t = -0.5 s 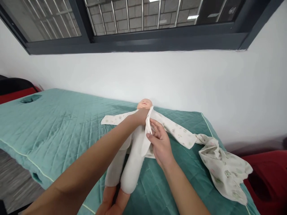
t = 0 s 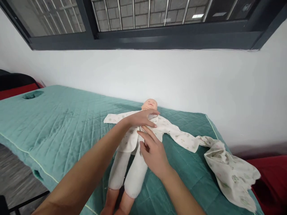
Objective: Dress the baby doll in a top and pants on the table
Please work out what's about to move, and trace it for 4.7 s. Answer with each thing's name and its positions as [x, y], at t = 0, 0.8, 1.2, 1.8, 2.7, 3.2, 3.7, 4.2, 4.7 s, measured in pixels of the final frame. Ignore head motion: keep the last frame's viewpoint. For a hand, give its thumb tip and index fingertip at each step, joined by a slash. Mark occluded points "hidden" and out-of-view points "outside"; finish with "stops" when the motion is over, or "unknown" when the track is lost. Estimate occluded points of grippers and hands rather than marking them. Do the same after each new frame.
baby doll: [139, 140] [139, 140] [139, 140] [139, 140] [139, 140] [143, 140] [147, 134] stops
white patterned baby top: [146, 127] [145, 127] [139, 128] [139, 132] [139, 132] [145, 129] [150, 125] stops
left hand: [156, 125]/[160, 114] [145, 110]/[147, 109] [130, 117]/[132, 114] [118, 150]/[120, 143] [110, 144]/[112, 140] [133, 117]/[139, 118] [133, 112]/[137, 112] [117, 109]/[118, 109] [113, 111]/[111, 109]
right hand: [144, 142]/[136, 132] [140, 144]/[141, 130] [137, 150]/[137, 133] [157, 155]/[161, 147] [169, 158]/[172, 147] [166, 122]/[160, 119] [173, 118]/[166, 116] [180, 119]/[176, 115] [196, 124]/[196, 121]

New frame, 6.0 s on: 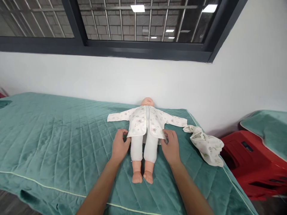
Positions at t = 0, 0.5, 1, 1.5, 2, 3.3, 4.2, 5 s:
white patterned baby top: [147, 121] [145, 118] [144, 121] [138, 145] stops
white patterned baby pants: [207, 145] [207, 145] [207, 145] [207, 145] [203, 151] hidden hidden outside
left hand: [128, 136]/[128, 134] [133, 127]/[134, 130] [114, 126]/[117, 128] [117, 129]/[124, 133] [121, 142]/[124, 142] [67, 139]/[65, 134] unknown
right hand: [164, 138]/[162, 131] [157, 132]/[155, 134] [175, 129]/[176, 136] [192, 143]/[191, 139] [197, 145]/[206, 149] unknown

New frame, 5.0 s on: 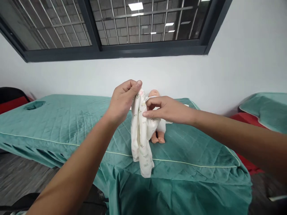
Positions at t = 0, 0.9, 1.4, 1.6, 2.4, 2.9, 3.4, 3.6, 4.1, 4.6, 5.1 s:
white patterned baby pants: [143, 130] [153, 130] [162, 139] [162, 133] [153, 129] [154, 133] [158, 137] [155, 142] [159, 142] [158, 131] [156, 122]
left hand: [139, 81]/[138, 93] [161, 116]/[158, 115] [179, 118]/[178, 119] [173, 123]/[173, 119] [160, 108]/[161, 111] [158, 123]/[159, 119] [162, 130]/[163, 129] [160, 127]/[158, 128] [164, 137]/[163, 137] [165, 119]/[165, 121] [164, 109]/[164, 111]
right hand: [145, 114]/[147, 113] [151, 96]/[160, 107] [166, 91]/[166, 102] [170, 93]/[173, 104] [155, 123]/[150, 118] [160, 106]/[155, 107] [162, 112]/[157, 113] [163, 131]/[159, 132] [167, 135]/[165, 134] [171, 123]/[168, 120] [168, 113]/[168, 113]

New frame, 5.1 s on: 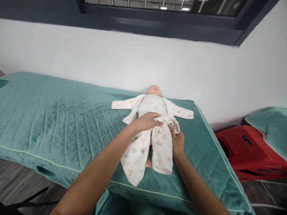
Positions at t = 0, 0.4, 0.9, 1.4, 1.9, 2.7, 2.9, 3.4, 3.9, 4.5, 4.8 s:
white patterned baby pants: [151, 142] [151, 139] [148, 141] [147, 142] [147, 141] [145, 141] [147, 141] [146, 140] [147, 139] [150, 145] [151, 155]
left hand: [165, 124]/[164, 124] [154, 119]/[159, 117] [147, 127]/[147, 121] [149, 124]/[147, 122] [149, 120]/[147, 119] [147, 115]/[145, 119] [149, 121]/[152, 118] [148, 121]/[146, 120] [147, 119]/[147, 117] [144, 130]/[142, 124] [140, 147]/[141, 142]
right hand: [169, 125]/[168, 122] [168, 122]/[166, 121] [163, 128]/[165, 122] [150, 122]/[152, 124] [152, 123]/[156, 122] [147, 125]/[148, 128] [155, 120]/[157, 122] [148, 128]/[146, 125] [150, 124]/[147, 120] [147, 128]/[145, 127] [146, 131]/[146, 132]

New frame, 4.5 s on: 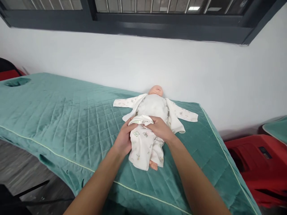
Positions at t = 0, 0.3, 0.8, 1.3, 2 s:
white patterned baby pants: [145, 142] [146, 152] [148, 159] [145, 160] [144, 160]
left hand: [140, 124]/[138, 120] [134, 141]/[135, 136] [133, 167]/[130, 163] [128, 158]/[125, 158] [132, 154]/[131, 153]
right hand: [144, 124]/[142, 124] [144, 128]/[144, 129] [146, 136]/[143, 137] [147, 149]/[147, 144] [147, 141]/[146, 140]

